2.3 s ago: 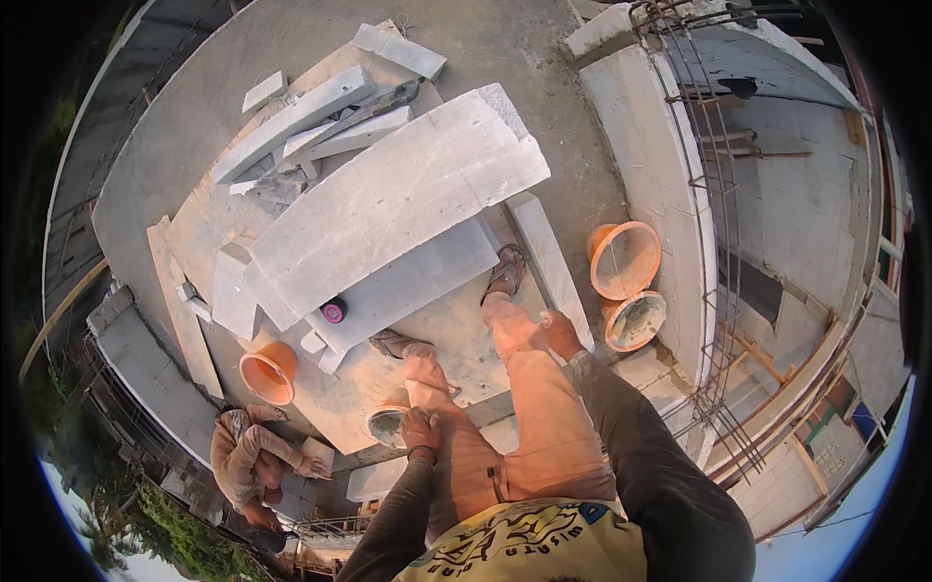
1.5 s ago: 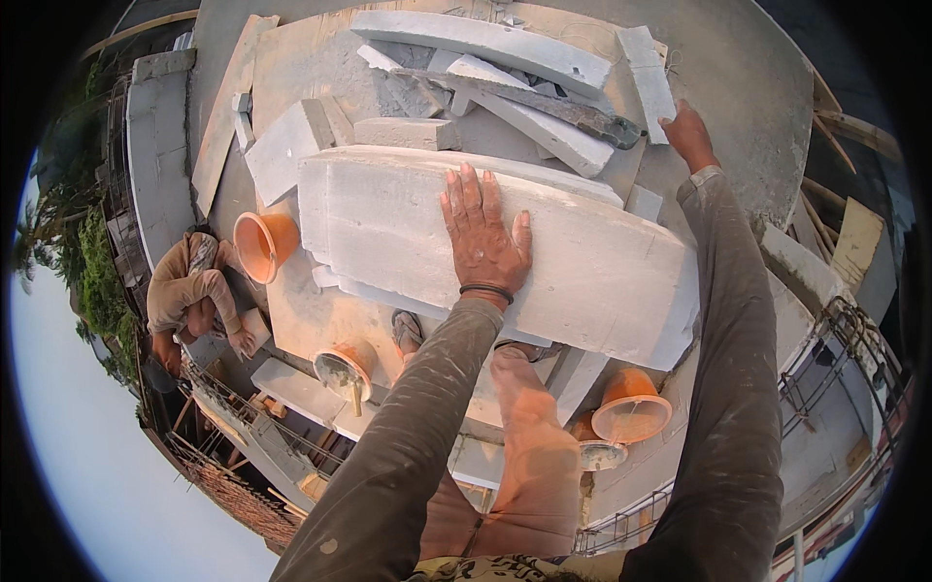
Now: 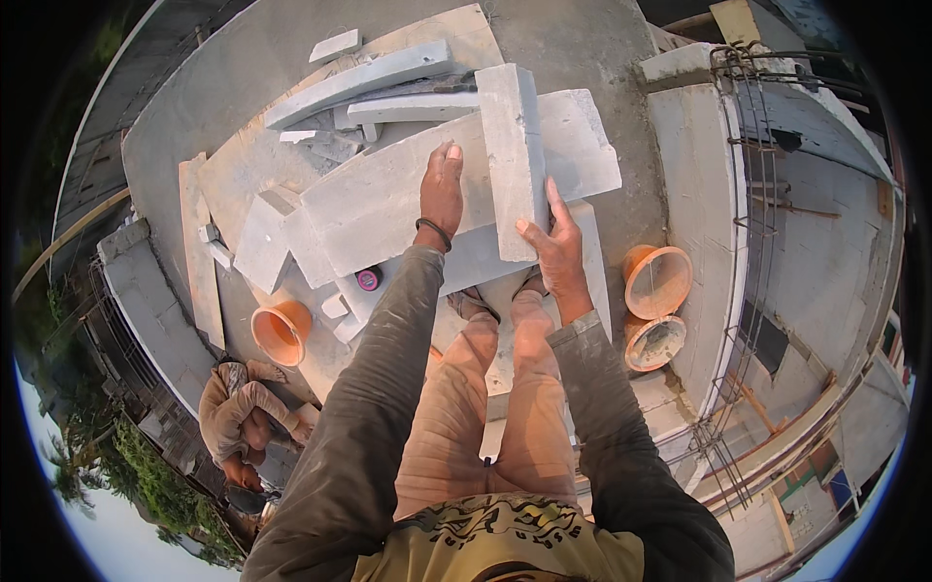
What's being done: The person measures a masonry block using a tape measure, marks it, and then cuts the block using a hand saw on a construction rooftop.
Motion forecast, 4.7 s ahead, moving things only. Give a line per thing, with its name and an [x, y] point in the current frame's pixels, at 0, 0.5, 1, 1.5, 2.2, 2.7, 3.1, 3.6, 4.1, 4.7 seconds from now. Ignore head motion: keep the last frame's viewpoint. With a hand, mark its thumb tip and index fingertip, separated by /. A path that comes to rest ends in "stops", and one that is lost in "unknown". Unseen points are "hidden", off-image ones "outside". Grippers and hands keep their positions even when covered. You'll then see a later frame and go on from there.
narrow white block offcut: [511, 160] [485, 203] [491, 157] [482, 144] [483, 145] [488, 143] stops
left hand: [456, 152]/[438, 142] [497, 197]/[468, 192] [510, 145]/[472, 146] [505, 122]/[457, 120] [476, 77]/[462, 74] [478, 77]/[466, 76] [478, 78]/[466, 74] [479, 78]/[465, 78] [476, 77]/[460, 82] [485, 79]/[460, 79]
right hand: [522, 221]/[542, 185] [492, 271]/[536, 224] [520, 230]/[546, 216] [516, 208]/[539, 210] [539, 204]/[525, 208] [544, 205]/[531, 207] [545, 207]/[540, 208] stops

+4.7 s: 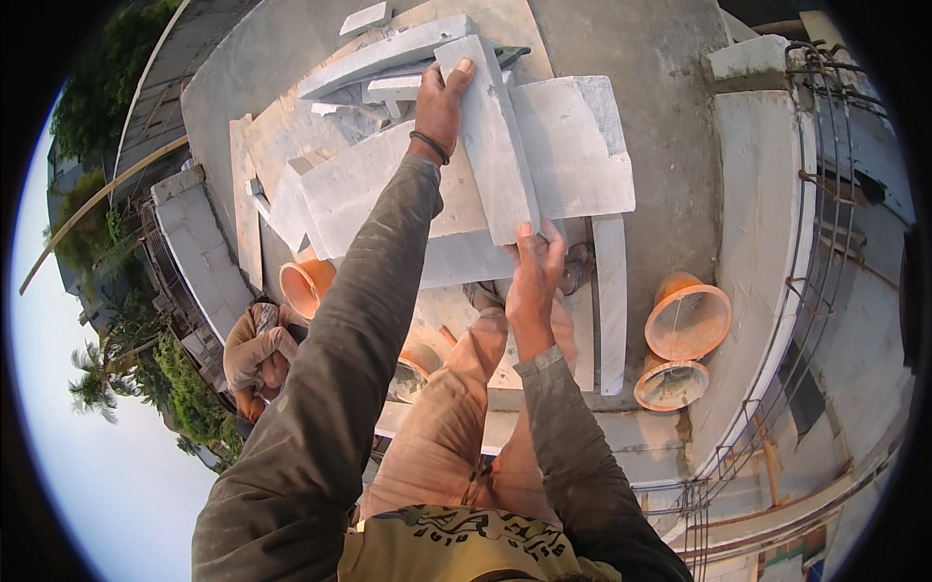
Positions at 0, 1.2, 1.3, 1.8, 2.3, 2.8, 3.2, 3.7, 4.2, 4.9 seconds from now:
narrow white block offcut: [488, 138] [501, 129] [512, 125] [508, 106] [480, 117] [476, 113] [484, 131] [486, 124] [482, 125] [353, 292]
hand saw with dark green handle: [507, 57] [507, 57] [507, 57] [507, 57] [507, 57] [507, 57] [507, 57] [507, 57] [507, 57] [458, 64]
small dark marking nail: hidden hidden hidden [642, 190] [542, 108] [520, 96] [529, 128] hidden hidden hidden
left hand: [465, 65]/[453, 63] [454, 138]/[420, 131] [455, 139]/[443, 134] [479, 136]/[433, 134] [495, 136]/[453, 126] [500, 135]/[455, 122] [497, 133]/[453, 122] [513, 135]/[464, 120] [523, 156]/[454, 128] [377, 291]/[372, 307]
right hand: [525, 229]/[539, 219] [585, 132]/[583, 137] [583, 125]/[586, 133] [659, 176]/[656, 174] [540, 111]/[545, 108] [524, 99]/[528, 97] [531, 136]/[534, 131] [642, 230]/[656, 222] [579, 263]/[590, 249] [488, 60]/[493, 46]

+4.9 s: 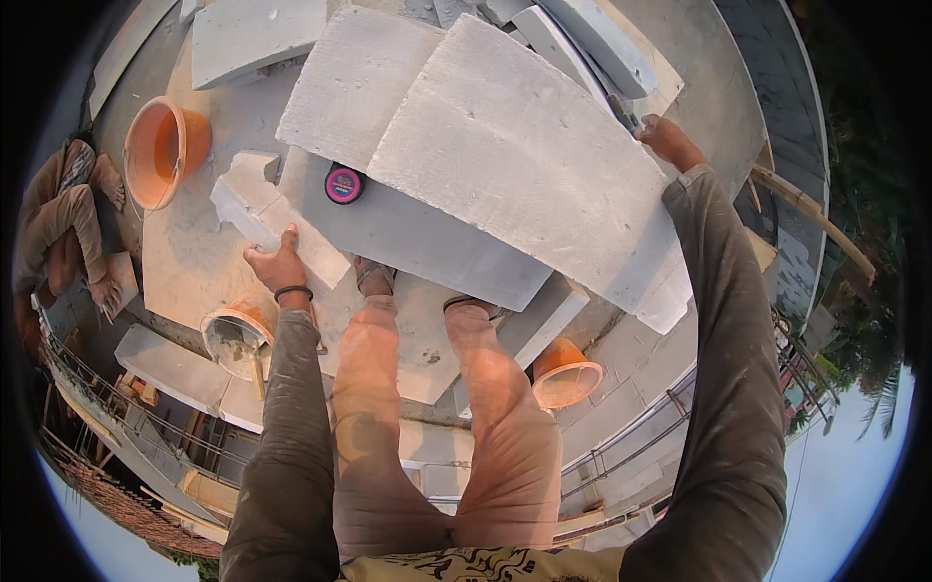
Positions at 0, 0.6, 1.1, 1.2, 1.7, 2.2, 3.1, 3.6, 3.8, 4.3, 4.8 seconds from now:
large white masonry block: [532, 167] [532, 167] [532, 167] [532, 167] [543, 177] [539, 209] [567, 205] stops
narrow white block offcut: [277, 221] [342, 216] stops
hand saw with dark green handle: [609, 90] [665, 116] [718, 286] [703, 278] [657, 265] [682, 316] [653, 238] [674, 208] [656, 262] [658, 267] [670, 224]
left hand: [287, 226]/[255, 240] [306, 241]/[273, 238] [600, 193]/[601, 138] [607, 182]/[606, 126] [598, 182]/[599, 128] [583, 203]/[590, 146] [594, 195]/[599, 141] [604, 196]/[602, 140] [602, 197]/[598, 139] unknown
right hand: [642, 127]/[647, 118] [668, 100]/[664, 87] [762, 371]/[770, 339] [745, 374]/[754, 346] [682, 349]/[692, 337] [688, 369]/[693, 358] [678, 316]/[694, 300] [702, 284]/[713, 271] [689, 332]/[699, 316] [689, 335]/[700, 315] [685, 310]/[696, 290]

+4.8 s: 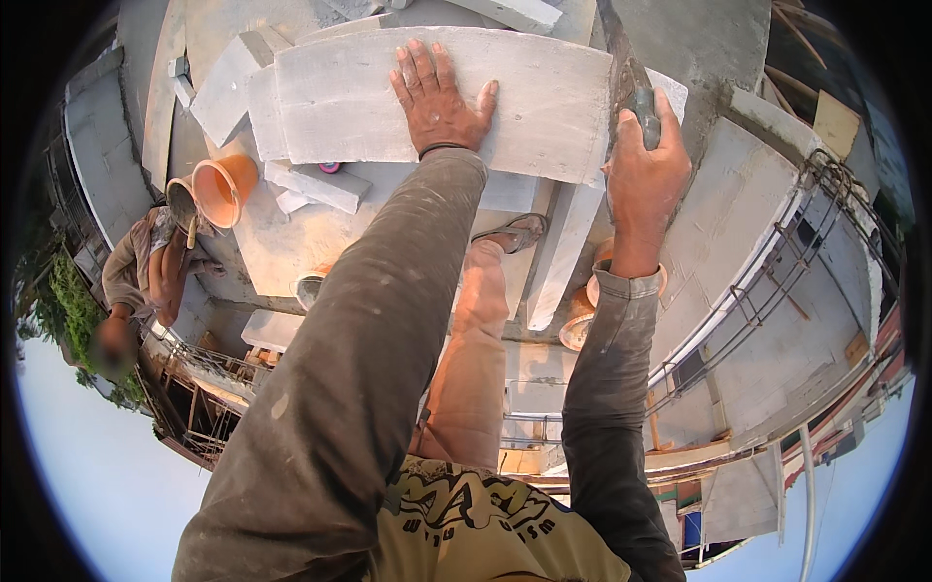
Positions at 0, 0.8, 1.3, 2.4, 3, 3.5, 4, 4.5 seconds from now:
hand saw with dark green handle: [626, 70] [617, 38] [613, 48] [720, 103] [695, 82] [762, 143] [747, 289] [621, 240]
right hand: [614, 156]/[642, 129] [624, 108]/[652, 89] [593, 143]/[628, 113] [687, 131]/[721, 123] [676, 80]/[685, 75] [740, 164]/[745, 147] [703, 328]/[740, 302] [577, 287]/[615, 274]

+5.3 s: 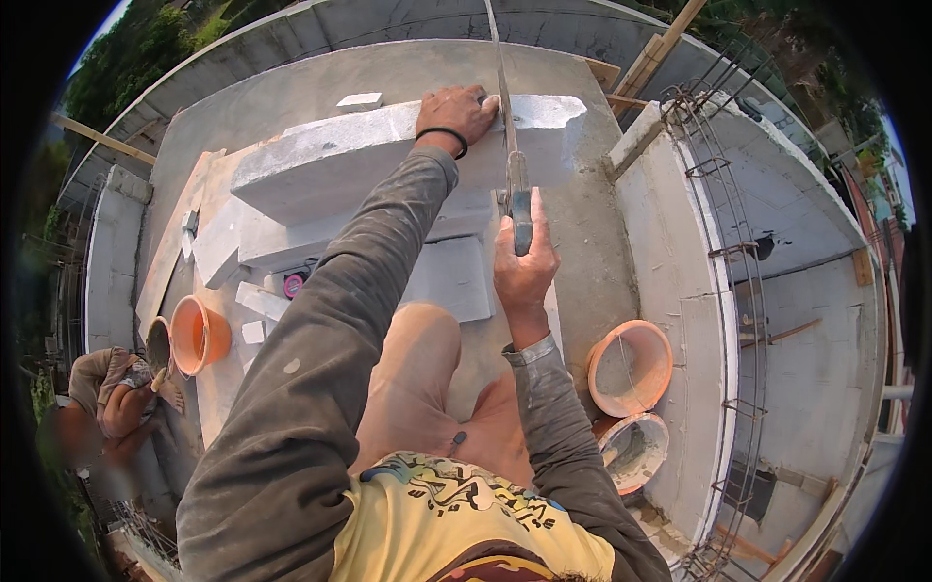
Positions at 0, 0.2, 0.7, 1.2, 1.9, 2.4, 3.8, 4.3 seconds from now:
hand saw with dark green handle: [513, 145] [504, 124] [513, 135] [515, 127] [522, 132] [521, 147] [517, 126] [522, 180]
right hand: [507, 222]/[537, 190] [499, 192]/[532, 158] [512, 221]/[544, 185] [516, 206]/[543, 170] [538, 215]/[557, 177] [535, 234]/[556, 195] [530, 190]/[547, 162] [531, 260]/[557, 224]

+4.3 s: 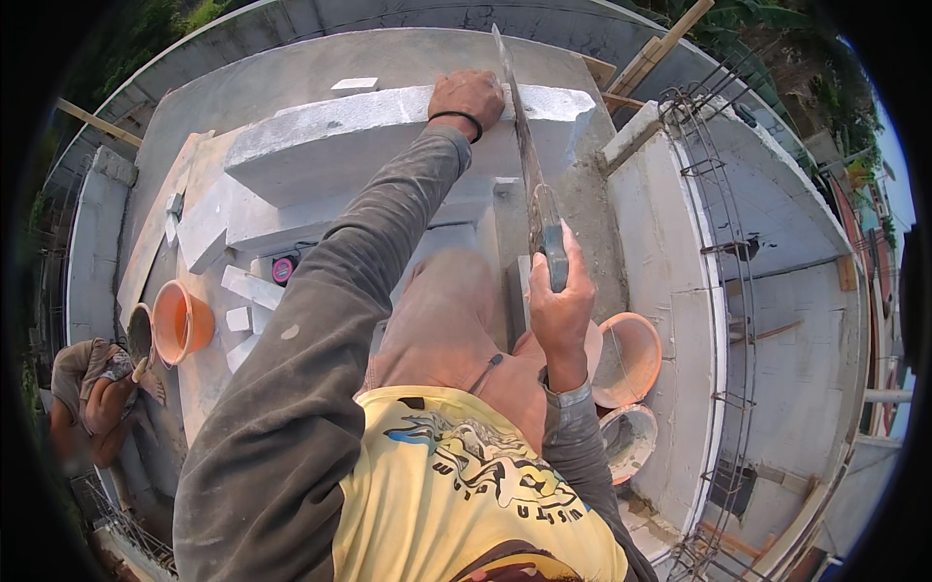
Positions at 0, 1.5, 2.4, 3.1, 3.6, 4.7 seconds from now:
hand saw with dark green handle: [532, 167] [523, 117] [528, 130] [528, 157] [533, 105] [538, 110]
left hand: [500, 86]/[487, 88] [485, 133]/[483, 81] [489, 136]/[483, 87] [491, 134]/[483, 84] stops
right hand: [538, 247]/[564, 213] [530, 171]/[554, 150] [536, 182]/[551, 157] [541, 231]/[557, 200] [534, 174]/[549, 153] [541, 100]/[546, 96]

